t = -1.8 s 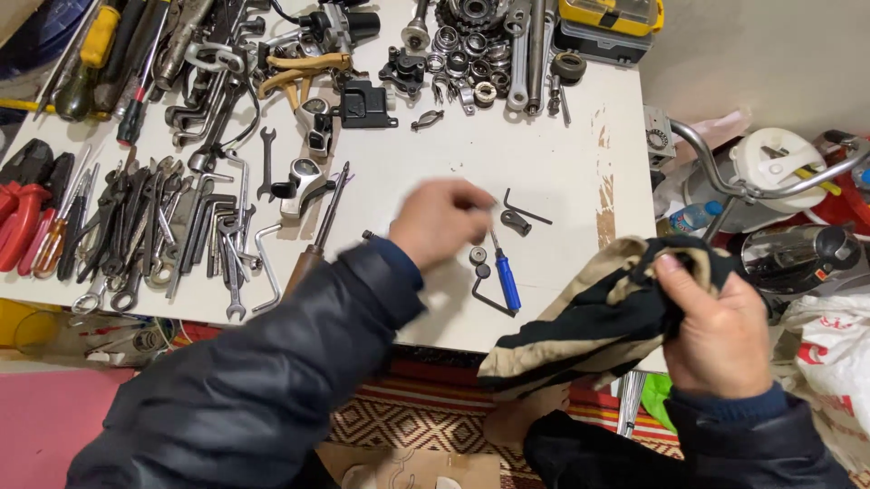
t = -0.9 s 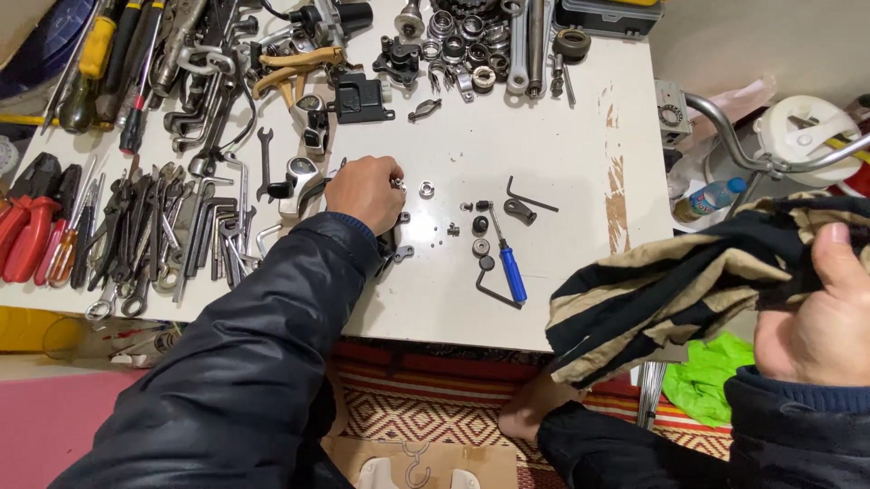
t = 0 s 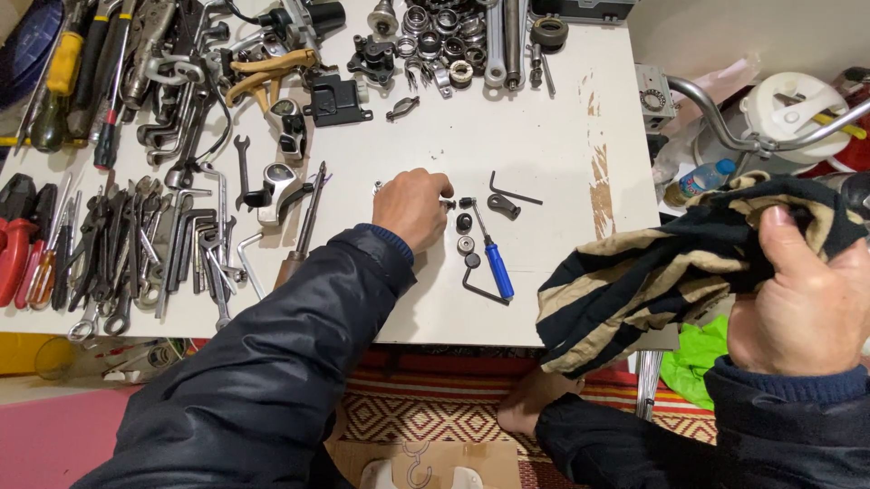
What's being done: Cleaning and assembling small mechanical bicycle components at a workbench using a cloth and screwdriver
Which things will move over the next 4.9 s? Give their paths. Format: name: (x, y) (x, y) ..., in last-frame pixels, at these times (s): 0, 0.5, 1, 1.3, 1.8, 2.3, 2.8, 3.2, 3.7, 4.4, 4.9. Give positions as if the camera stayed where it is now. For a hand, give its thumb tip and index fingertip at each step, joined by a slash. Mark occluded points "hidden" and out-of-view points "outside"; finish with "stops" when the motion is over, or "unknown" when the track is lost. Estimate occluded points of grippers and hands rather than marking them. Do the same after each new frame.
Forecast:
black and beige striped cloth: (673, 269) (676, 269) (678, 269) (679, 271) (680, 272) (680, 272) (668, 273) (633, 274) (606, 305) (586, 297) (573, 307)
small black lever arm: (503, 206) (503, 206) (503, 206) (503, 206) (503, 206) (503, 206) (533, 206) (568, 206) hidden hidden hidden
small black barrel adjuster: (466, 202) (470, 203) (473, 203) (476, 203) (482, 190) hidden hidden hidden (462, 182) stops
left hand: (435, 204)/(446, 195) (475, 211)/(465, 207) (471, 209)/(476, 208) (474, 209)/(479, 198) (480, 198)/(487, 185) (483, 178)/(479, 173) (502, 196)/(500, 207) (574, 183)/(570, 177) (608, 247)/(609, 237) (564, 241)/(562, 241) (565, 256)/(560, 253)
right hand: (764, 212)/(802, 174) (762, 214)/(783, 194) (759, 214)/(784, 192) (758, 217)/(787, 193) (762, 215)/(778, 194) (766, 217)/(788, 196) (756, 218)/(771, 200) (682, 237)/(680, 224) (627, 267)/(619, 261) (596, 283)/(601, 241) (574, 292)/(574, 263)

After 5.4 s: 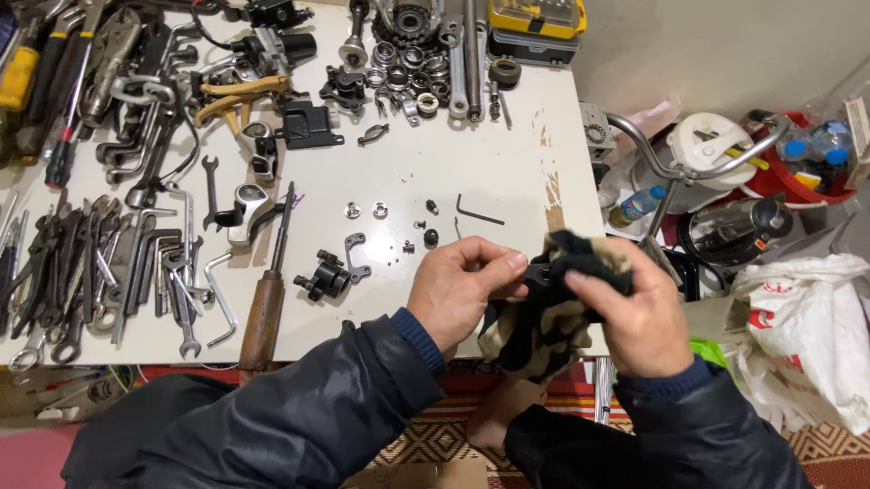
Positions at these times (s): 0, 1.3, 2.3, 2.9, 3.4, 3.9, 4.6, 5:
small black lever arm: (537, 276) (544, 266) hidden hidden (530, 284) (528, 252) (541, 260) (529, 283)
left hand: (522, 259)/(519, 259) (521, 263)/(522, 265) (528, 272)/(527, 272) (526, 272)/(536, 276) (523, 271)/(537, 281) (536, 266)/(532, 255) (532, 277)/(532, 254) (535, 293)/(539, 272)
right hand: (568, 280)/(577, 251) (593, 239)/(595, 227) (545, 274)/(543, 247) (561, 260)/(571, 240) (554, 258)/(566, 240) (559, 261)/(571, 240) (604, 241)/(569, 246) (554, 297)/(559, 269)

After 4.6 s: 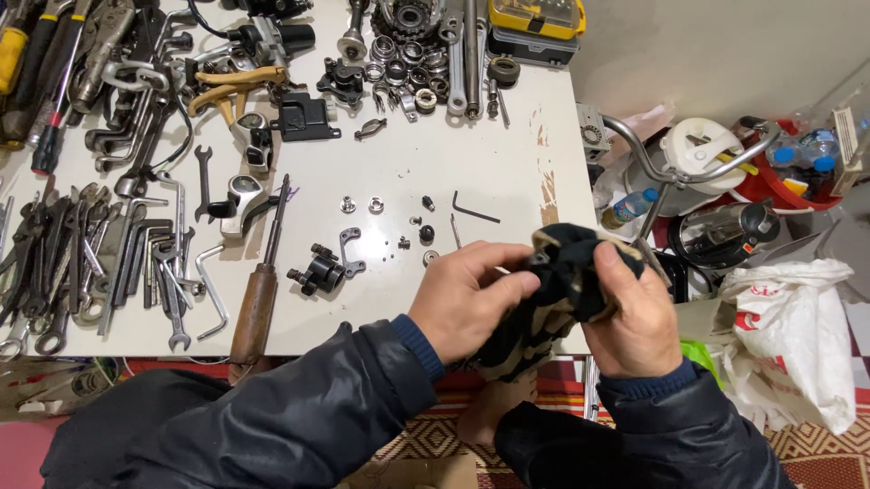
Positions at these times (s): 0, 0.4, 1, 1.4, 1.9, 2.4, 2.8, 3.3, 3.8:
black and beige striped cloth: (555, 296) (547, 312) (556, 316) (541, 307) (534, 320) (533, 311) (532, 321) (535, 322) (524, 330)
small black lever arm: (538, 258) (527, 281) (527, 269) (527, 261) hidden hidden hidden hidden hidden
left hand: (529, 275)/(530, 252) (533, 290)/(537, 270) (544, 305)/(555, 286) (533, 280)/(531, 259) (545, 296)/(537, 299) (525, 270)/(526, 278) (536, 308)/(535, 301) (535, 293)/(531, 295) (537, 296)/(533, 308)
right hand: (603, 240)/(568, 244) (551, 296)/(556, 268) (558, 263)/(552, 265) (578, 256)/(567, 234) (541, 296)/(524, 273) (568, 268)/(545, 272) (539, 313)/(535, 292) (548, 284)/(549, 283) (546, 293)/(558, 295)

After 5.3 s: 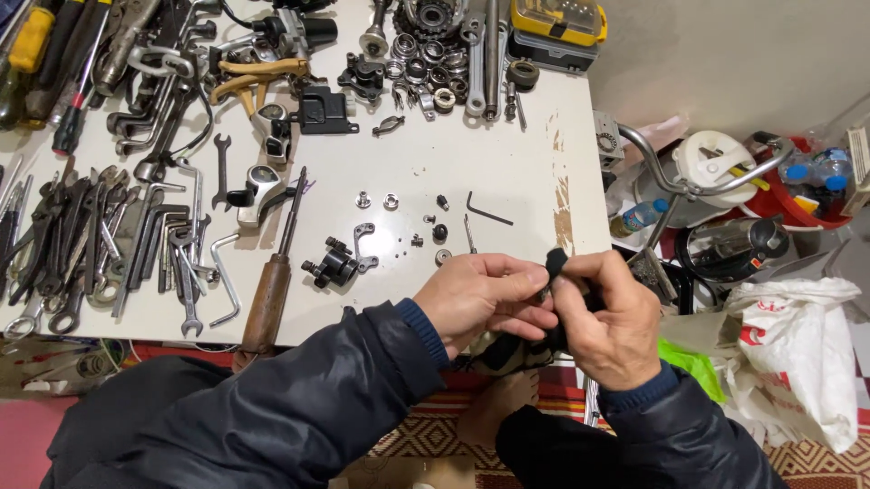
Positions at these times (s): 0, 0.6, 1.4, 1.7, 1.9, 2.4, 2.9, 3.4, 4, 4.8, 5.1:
black and beige striped cloth: (537, 333) (536, 323) (558, 313) (564, 312) (567, 313) (562, 310) (563, 314) (556, 312) (561, 314) (549, 313) (570, 319)
left hand: (544, 274)/(547, 280) (546, 288)/(540, 268) (552, 292)/(553, 277) (555, 295)/(557, 282) (559, 299)/(560, 288) (551, 283)/(549, 275) (547, 280)/(552, 281) (538, 282)/(550, 265) (539, 287)/(548, 285) (533, 290)/(550, 288) (548, 311)/(558, 300)
right hand: (565, 278)/(562, 268) (566, 272)/(566, 255) (580, 265)/(580, 252) (583, 273)/(585, 256) (574, 285)/(578, 264) (605, 274)/(613, 257) (574, 271)/(581, 257) (571, 271)/(583, 265) (571, 272)/(582, 268) (563, 292)/(557, 273) (581, 277)/(580, 259)

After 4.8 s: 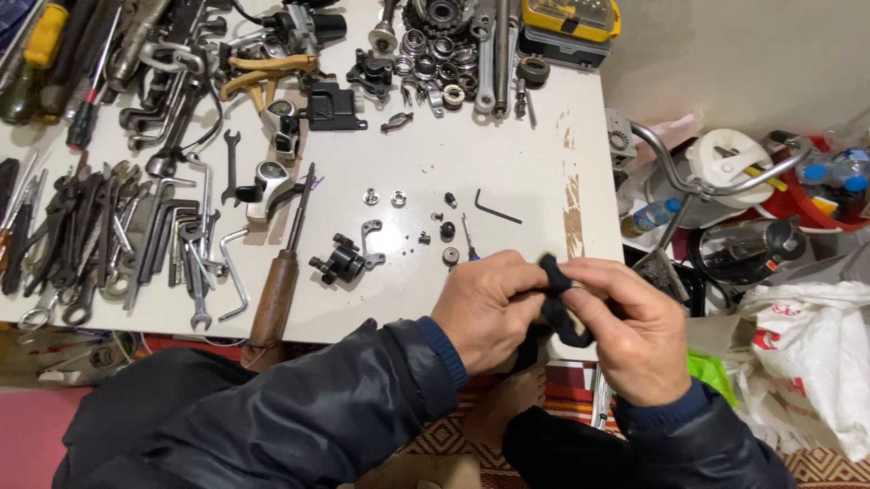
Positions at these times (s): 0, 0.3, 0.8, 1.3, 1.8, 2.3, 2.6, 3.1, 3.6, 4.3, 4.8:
black and beige striped cloth: (555, 312) (576, 319) (577, 312) (599, 288) (563, 316) (579, 314) (566, 293) (569, 294) (575, 308) (578, 306) (572, 282)
small black lever arm: hidden hidden hidden hidden hidden (560, 279) (554, 266) (555, 278) (557, 277) (560, 275) (529, 258)
left hand: (539, 289)/(556, 288) (554, 310)/(564, 300) (552, 306)/(562, 300) (554, 290)/(557, 281) (545, 292)/(542, 291) (551, 288)/(556, 283) (549, 280)/(549, 270) (557, 287)/(559, 279) (561, 301)/(566, 288) (550, 272)/(544, 273) (534, 265)/(537, 241)
right hand: (570, 291)/(564, 272) (588, 277)/(587, 258) (600, 264)/(604, 289) (656, 245)/(637, 252) (569, 286)/(577, 274) (602, 275)/(608, 267) (629, 272)/(617, 241) (594, 272)/(590, 257) (606, 266)/(593, 269) (619, 263)/(605, 258) (628, 256)/(636, 223)

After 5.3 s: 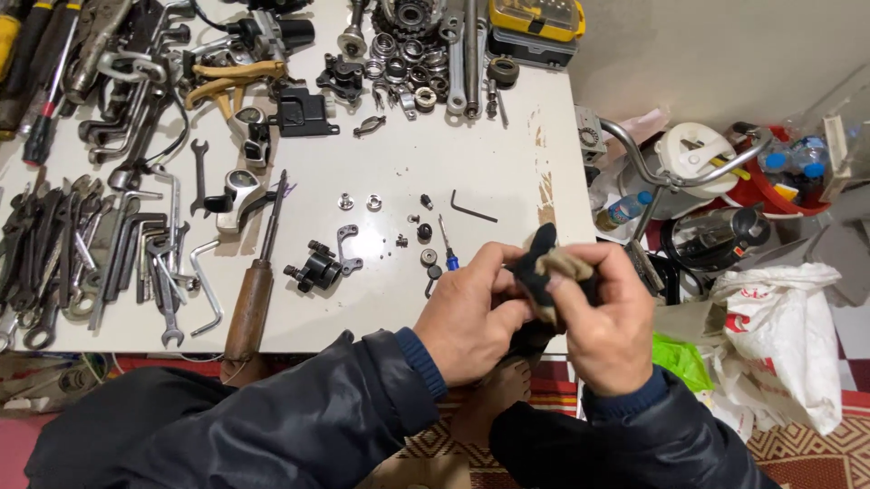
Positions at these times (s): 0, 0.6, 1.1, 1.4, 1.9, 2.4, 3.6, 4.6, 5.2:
black and beige striped cloth: (546, 283) (555, 287) (550, 289) (564, 292) (619, 286) (610, 282) (586, 272) (585, 282) (575, 283)
small black lever arm: hidden hidden hidden (548, 295) (354, 195) (327, 221) stops
black brake caliper body: (314, 269) (314, 269) (314, 269) (314, 269) (314, 269) (314, 269) (300, 265) (284, 258) (284, 258)
left hand: (527, 306)/(531, 261) (530, 289)/(544, 280) (527, 283)/(536, 285) (535, 292)/(546, 286) (354, 208)/(362, 187) (327, 229)/(327, 216) (329, 279)/(310, 233) (422, 266)/(423, 263) (427, 266)/(423, 253)
right hand: (554, 275)/(559, 255) (564, 267)/(568, 257) (557, 272)/(561, 257) (582, 272)/(580, 261) (703, 246)/(709, 235) (681, 230)/(678, 223) (633, 206)/(646, 198) (617, 226)/(629, 214) (604, 233)/(612, 221)

